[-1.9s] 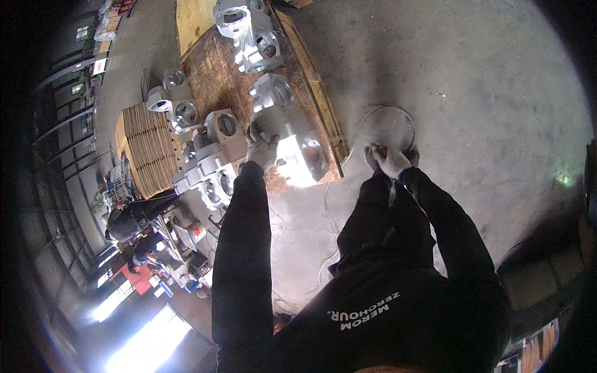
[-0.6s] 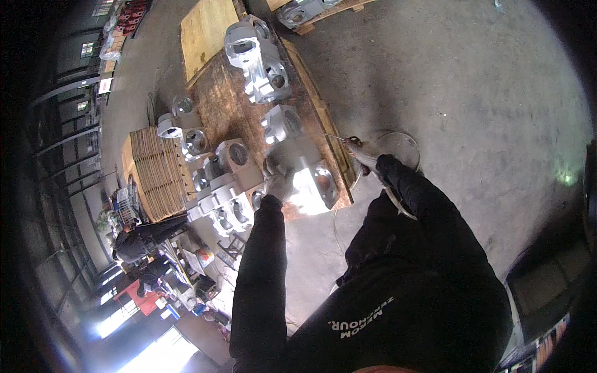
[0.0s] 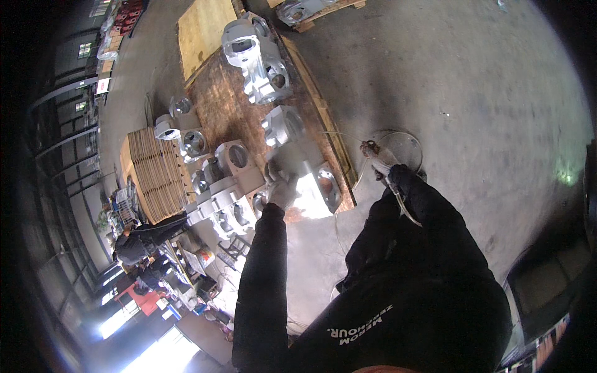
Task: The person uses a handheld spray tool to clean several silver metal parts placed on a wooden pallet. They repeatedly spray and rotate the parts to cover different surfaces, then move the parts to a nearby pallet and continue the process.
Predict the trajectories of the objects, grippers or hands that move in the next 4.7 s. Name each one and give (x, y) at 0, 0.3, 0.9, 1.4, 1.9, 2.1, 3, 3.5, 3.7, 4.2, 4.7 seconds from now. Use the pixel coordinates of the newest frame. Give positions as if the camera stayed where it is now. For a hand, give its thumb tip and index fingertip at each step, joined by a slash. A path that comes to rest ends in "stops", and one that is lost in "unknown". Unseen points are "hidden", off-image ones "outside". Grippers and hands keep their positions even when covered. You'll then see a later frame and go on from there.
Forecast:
silver metal casting: (298, 159) (293, 163) (288, 162) (287, 165) (288, 156) (288, 158) (291, 154) stops
air spray gun with long nozzle: (368, 147) (356, 147) (363, 134) (346, 113) (356, 114) (343, 111) (348, 119) (349, 119) (347, 117) (342, 118) (347, 120)
left hand: (297, 175)/(267, 161) (295, 180)/(266, 166) (296, 179)/(268, 167) (297, 177)/(271, 166) (286, 160)/(268, 163) (270, 156)/(265, 167) stops
right hand: (365, 148)/(366, 149) (351, 147)/(356, 155) (360, 138)/(358, 135) (342, 124)/(346, 126) (352, 115)/(359, 118) (340, 111)/(347, 125) (344, 118)/(351, 134) (344, 116)/(354, 132) (344, 114)/(351, 131) (336, 117)/(343, 128) (341, 127)/(341, 123)

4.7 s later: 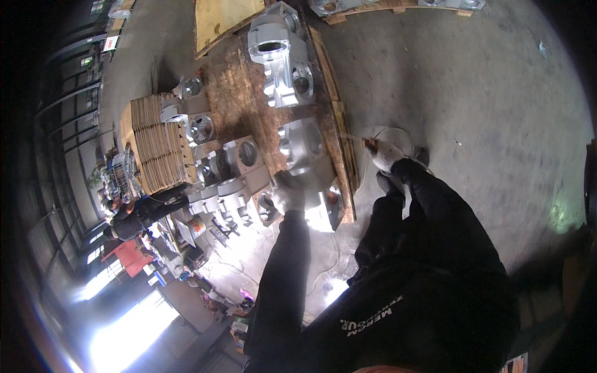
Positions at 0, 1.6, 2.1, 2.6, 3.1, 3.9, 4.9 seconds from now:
silver metal casting: (310, 171) (321, 166) (308, 183) (300, 178) (319, 190) (321, 194) (318, 195)
air spray gun with long nozzle: (369, 145) (299, 207) (282, 155) (403, 144) (433, 192) (394, 202) (383, 201)
left hand: (288, 173)/(285, 174) (353, 179)/(350, 176) (315, 195)/(321, 183) (304, 187)/(309, 183) (296, 208)/(300, 205) (321, 229)/(290, 207) (321, 224)/(292, 203)
right hand: (363, 151)/(363, 145) (308, 209)/(296, 193) (280, 166)/(283, 140) (405, 145)/(408, 134) (433, 190)/(433, 186) (389, 206)/(387, 206) (384, 207)/(384, 199)

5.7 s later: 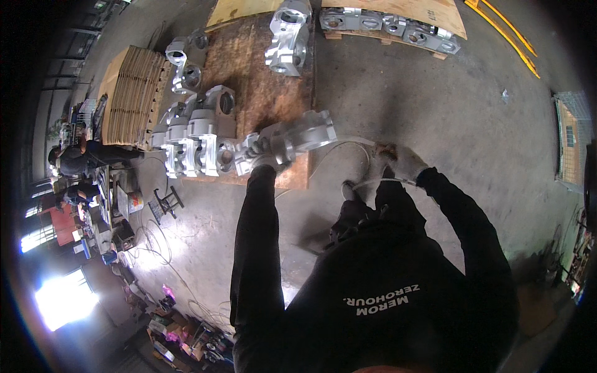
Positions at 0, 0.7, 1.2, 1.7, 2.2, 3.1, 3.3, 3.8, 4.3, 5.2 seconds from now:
air spray gun with long nozzle: (383, 150) (397, 142) (391, 141) (401, 146) (386, 150) (379, 137) (380, 126) (380, 131) (409, 129) (354, 149)
left hand: (289, 166)/(263, 138) (279, 172)/(253, 151) (280, 173)/(252, 152) unknown
right hand: (385, 147)/(385, 143) (394, 141)/(392, 149) (391, 143)/(389, 152) (395, 147)/(394, 153) (380, 148)/(382, 160) (380, 140)/(381, 140) (379, 131)/(383, 132) (380, 130)/(379, 130) (404, 136)/(404, 143) (355, 142)/(354, 145)

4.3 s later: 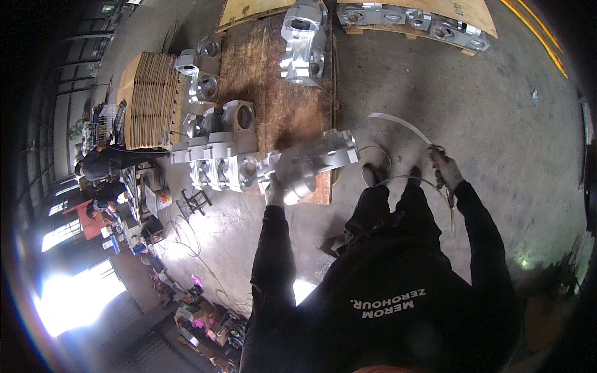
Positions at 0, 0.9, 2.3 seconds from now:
air spray gun with long nozzle: (436, 151) (373, 182) (374, 198)
left hand: (270, 173)/(279, 178) (283, 156)/(274, 164) (278, 165)/(268, 161)
right hand: (429, 160)/(429, 165) (375, 176)/(375, 176) (369, 198)/(372, 207)

